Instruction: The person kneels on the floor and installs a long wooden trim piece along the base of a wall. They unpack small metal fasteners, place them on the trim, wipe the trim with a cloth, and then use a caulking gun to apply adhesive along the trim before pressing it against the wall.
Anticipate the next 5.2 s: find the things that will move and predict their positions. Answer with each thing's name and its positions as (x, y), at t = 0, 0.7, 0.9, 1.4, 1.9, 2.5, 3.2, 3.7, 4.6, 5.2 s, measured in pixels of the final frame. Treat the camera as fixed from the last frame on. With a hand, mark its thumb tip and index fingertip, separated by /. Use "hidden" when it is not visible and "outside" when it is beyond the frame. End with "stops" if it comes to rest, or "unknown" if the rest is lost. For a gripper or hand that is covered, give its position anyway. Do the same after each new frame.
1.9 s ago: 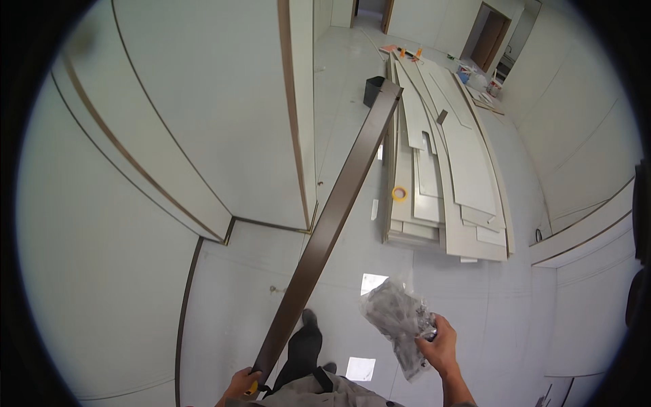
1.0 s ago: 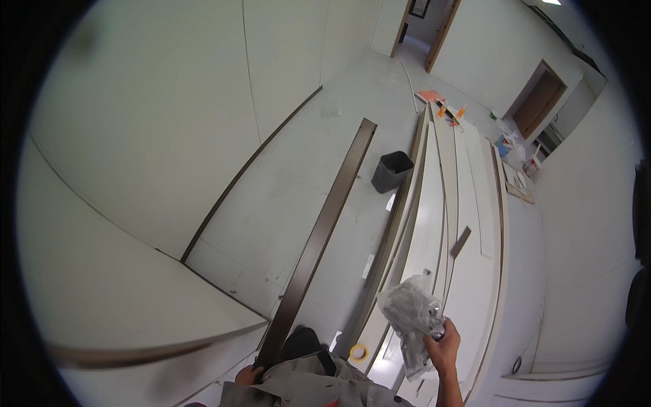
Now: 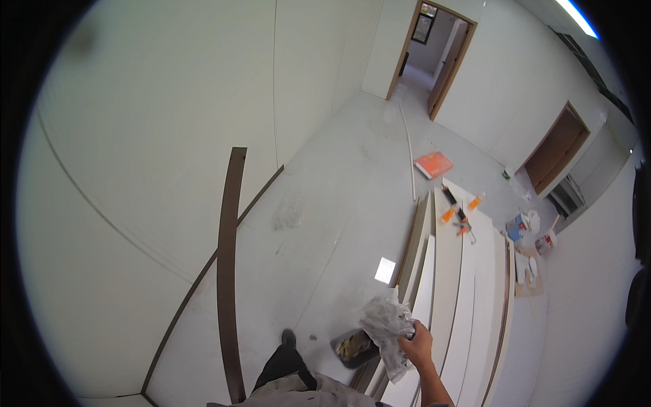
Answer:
long brown trim strip: (227, 310) (304, 181) (330, 160) (351, 122) (373, 112) (361, 118) (354, 126) (332, 168) stops
clear plastic bag of fittings: (388, 328) (409, 178) (405, 150) (411, 108) (401, 91) (380, 98) (374, 105) (376, 105) (373, 112) (374, 115)
yellow tape measure: hidden hidden hidden hidden (360, 105) (355, 107) (351, 121) (366, 107) (373, 110) (373, 110)
left hand: (247, 372)/(243, 373) (306, 206)/(300, 212) (318, 186)/(313, 192) (341, 133)/(338, 138) (359, 111)/(357, 115) (354, 112)/(353, 114) (349, 126)/(345, 126) (368, 111)/(365, 113) (371, 102)/(371, 103) (372, 103)/(372, 103)
right hand: (403, 338)/(409, 327) (416, 172)/(420, 171) (412, 143)/(415, 143) (416, 102)/(418, 102) (404, 86)/(404, 85) (383, 93)/(383, 92) (380, 101)/(380, 101) stops

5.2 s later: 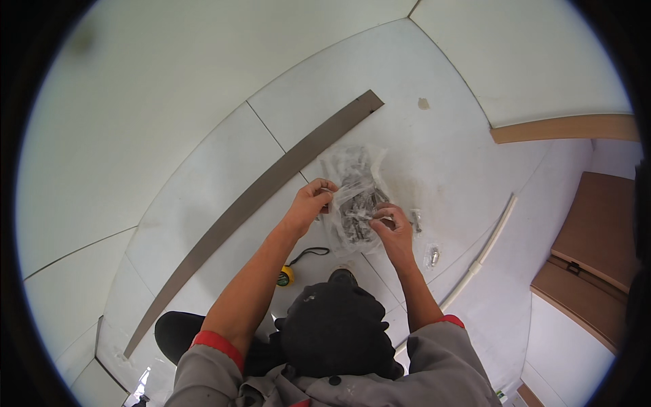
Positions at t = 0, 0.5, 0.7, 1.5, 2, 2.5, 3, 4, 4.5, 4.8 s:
small metal trim fitting: (374, 216) (373, 214) (362, 208) (326, 228) (284, 227) (245, 221) (205, 228) (217, 214) (224, 220) (222, 216)
left hand: (330, 195)/(336, 191) (370, 209)/(371, 199) (357, 205)/(358, 197) (325, 222)/(328, 214) (277, 228)/(280, 223) (228, 210)/(232, 219) (195, 204)/(199, 195) (207, 209)/(205, 204) (211, 210)/(215, 212) (210, 212)/(211, 210)
right hand: (374, 220)/(377, 216) (367, 221)/(372, 219) (371, 219)/(372, 216) (339, 223)/(340, 208) (290, 227)/(297, 223) (243, 203)/(263, 203) (220, 195)/(217, 188) (218, 201)/(220, 194) (228, 201)/(231, 199) (226, 202)/(230, 202)

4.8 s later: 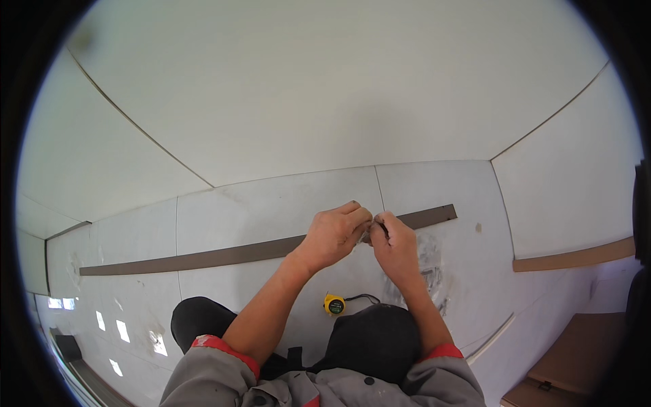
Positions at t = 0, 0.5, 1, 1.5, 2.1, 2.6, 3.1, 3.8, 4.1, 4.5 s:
long brown trim strip: (260, 251) (260, 251) (260, 251) (260, 251) (312, 242) (328, 244) (332, 256) (340, 258) stops
clear plastic bag of fittings: (426, 275) (426, 275) (426, 275) (426, 275) (440, 313) stops
small metal trim fitting: (367, 232) (361, 233) (365, 240) (404, 236) (445, 282) (461, 278) (503, 228) stops
left hand: (363, 223)/(363, 222) (352, 209)/(357, 215) (367, 219)/(366, 221) (363, 264)/(357, 269) (334, 250)/(334, 227) (342, 246)/(336, 239) (330, 260)/(325, 253) (325, 265)/(320, 258) stops
right hand: (377, 224)/(376, 226) (381, 226)/(382, 226) (367, 237)/(367, 230) (404, 241)/(408, 236) (443, 284)/(442, 278) (463, 276)/(460, 272) (508, 226)/(504, 222) stops

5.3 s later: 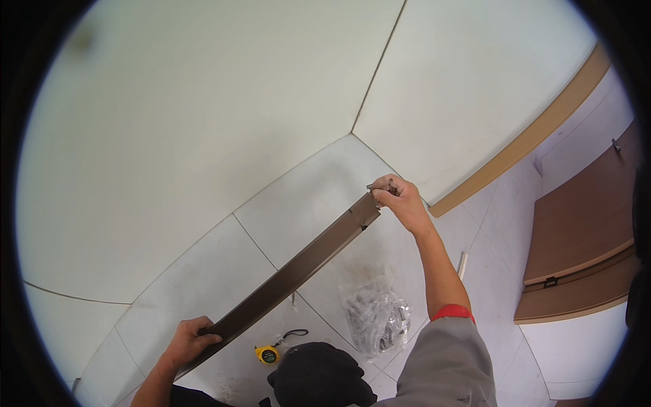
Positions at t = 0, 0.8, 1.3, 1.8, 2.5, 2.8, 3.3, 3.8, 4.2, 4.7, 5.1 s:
long brown trim strip: (236, 321) (235, 320) (234, 320) (229, 319) (225, 320) (221, 318) (223, 318) (222, 327) (219, 326) (220, 323) (138, 363)
small metal trim fitting: (375, 196) (372, 197) (370, 197) (369, 196) (365, 198) (363, 198) (360, 200) (358, 203) (360, 279) (325, 286) (348, 273)
left hand: (219, 339)/(213, 334) (218, 338)/(213, 333) (217, 337)/(211, 332) (214, 333)/(209, 328) (208, 330)/(207, 326) (205, 328)/(204, 325) (207, 328)/(207, 324) (209, 329)/(210, 328) (214, 321)/(214, 319) (223, 312)/(221, 310) (239, 296)/(236, 286)
right hand: (377, 192)/(372, 190) (374, 194)/(371, 193) (372, 195)/(370, 192) (370, 198)/(367, 193) (367, 203)/(359, 191) (364, 204)/(356, 188) (362, 206)/(354, 188) (356, 202)/(352, 192) (359, 281)/(360, 273) (324, 291)/(327, 279) (330, 305)/(325, 295)

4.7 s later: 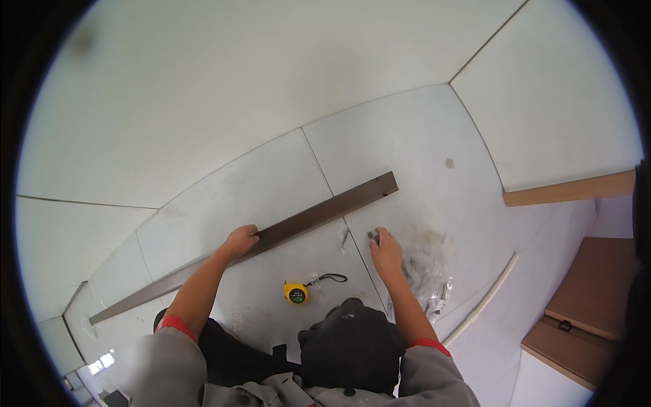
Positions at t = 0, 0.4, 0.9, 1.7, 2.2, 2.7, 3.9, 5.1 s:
long brown trim strip: (249, 245) (154, 277) stops
small metal trim fitting: (373, 238) (400, 232) stops
left hand: (257, 238)/(255, 235) (280, 229)/(280, 217) (142, 301)/(138, 293) (140, 375)/(146, 381) outside outside outside outside
right hand: (370, 242)/(377, 230) (371, 259)/(370, 246) (329, 283)/(322, 270) (260, 364)/(255, 354) (295, 385)/(299, 371) outside unknown

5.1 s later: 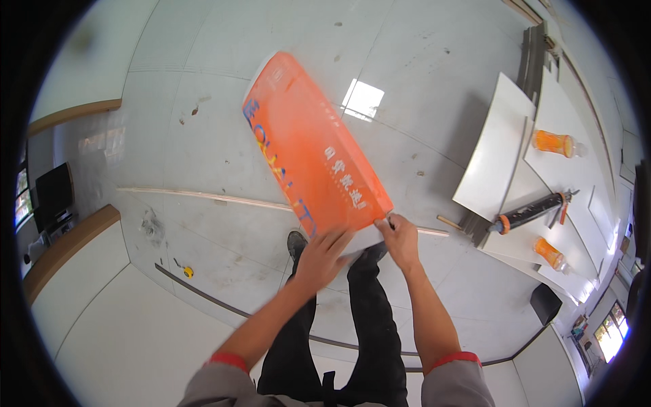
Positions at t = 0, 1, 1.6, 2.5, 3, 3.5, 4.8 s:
long brown trim strip: (264, 322) (264, 322) (264, 322) (264, 322) (264, 322) (264, 322) (230, 268)
flat orange cardboard box: (315, 153) (260, 332) (273, 273) (298, 157) (298, 157) hidden hidden
small white and orange cardboard scrap: hidden hidden outside (297, 368) (130, 303) (89, 263) (154, 262)
left hand: (345, 265)/(351, 242) outside (175, 306)/(187, 240) (240, 358)/(239, 351) (229, 373)/(237, 368) (195, 351)/(203, 347) (183, 270)/(184, 276)
right hand: (380, 223)/(386, 228) outside outside (308, 397)/(312, 365) (136, 313)/(138, 303) (91, 268)/(91, 262) (155, 262)/(154, 260)

